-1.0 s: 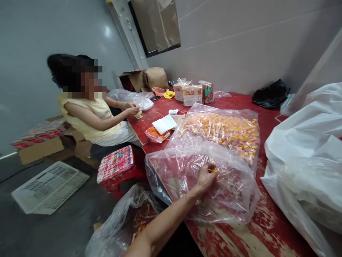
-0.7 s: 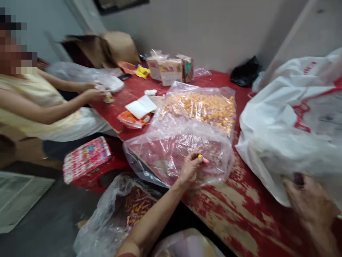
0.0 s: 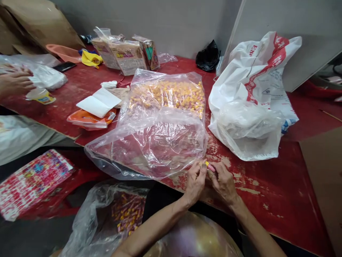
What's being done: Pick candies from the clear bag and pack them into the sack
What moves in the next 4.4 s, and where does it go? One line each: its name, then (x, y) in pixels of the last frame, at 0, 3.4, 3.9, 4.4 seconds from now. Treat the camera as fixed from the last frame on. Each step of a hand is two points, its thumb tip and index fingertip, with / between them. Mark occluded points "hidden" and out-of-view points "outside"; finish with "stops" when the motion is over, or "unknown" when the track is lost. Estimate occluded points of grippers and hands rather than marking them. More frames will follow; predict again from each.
pink candy with yellow cap: hidden hidden (170, 143) (195, 158)
left hand: (206, 164)/(214, 170) (161, 129)/(163, 129) (169, 145)/(170, 139) (193, 160)/(196, 157)

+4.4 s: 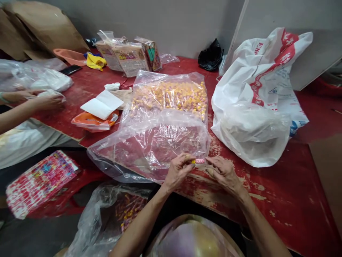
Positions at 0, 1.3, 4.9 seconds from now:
pink candy with yellow cap: (198, 161) (205, 172) hidden
left hand: (195, 164)/(198, 160) (202, 174)/(205, 167) (190, 156)/(187, 152)
right hand: (210, 168)/(204, 159) (207, 175)/(204, 170) (240, 137)/(243, 139)

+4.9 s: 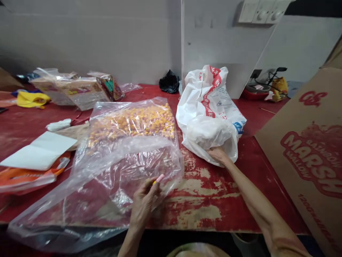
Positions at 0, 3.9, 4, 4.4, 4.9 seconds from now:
pink candy with yellow cap: hidden hidden (131, 156) (134, 165) (170, 178)
left hand: (161, 182)/(160, 178) (122, 167)/(126, 158) (127, 161)/(130, 157) (136, 163)/(132, 166) (167, 183)/(165, 181)

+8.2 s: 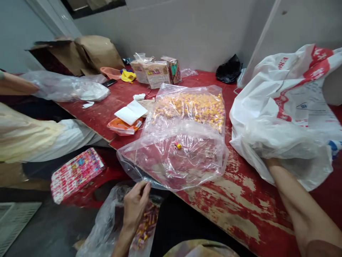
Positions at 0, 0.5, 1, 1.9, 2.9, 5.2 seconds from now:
white sack with red print: (286, 114) (286, 114) (286, 114) (286, 114) (286, 114) (287, 106)
pink candy with yellow cap: (178, 146) (187, 154) (199, 166) (223, 187) (225, 195) hidden
left hand: (152, 184)/(153, 184) (181, 143)/(178, 142) (204, 169)/(200, 163) (225, 188)/(218, 179) (223, 195)/(225, 187) (209, 183)/(206, 174)

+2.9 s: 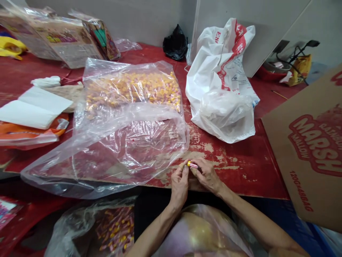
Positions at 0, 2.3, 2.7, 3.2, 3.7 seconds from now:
white sack with red print: (222, 82) (226, 74) (225, 76) (224, 110) (223, 114)
left hand: (189, 166)/(190, 159) (174, 161)/(171, 155) (214, 115)/(201, 91) (203, 138)/(208, 137) (203, 139)/(205, 137)
right hand: (193, 167)/(188, 162) (253, 85)/(253, 78) (239, 127)/(238, 118) (263, 87)/(267, 87) (222, 89)/(231, 92)

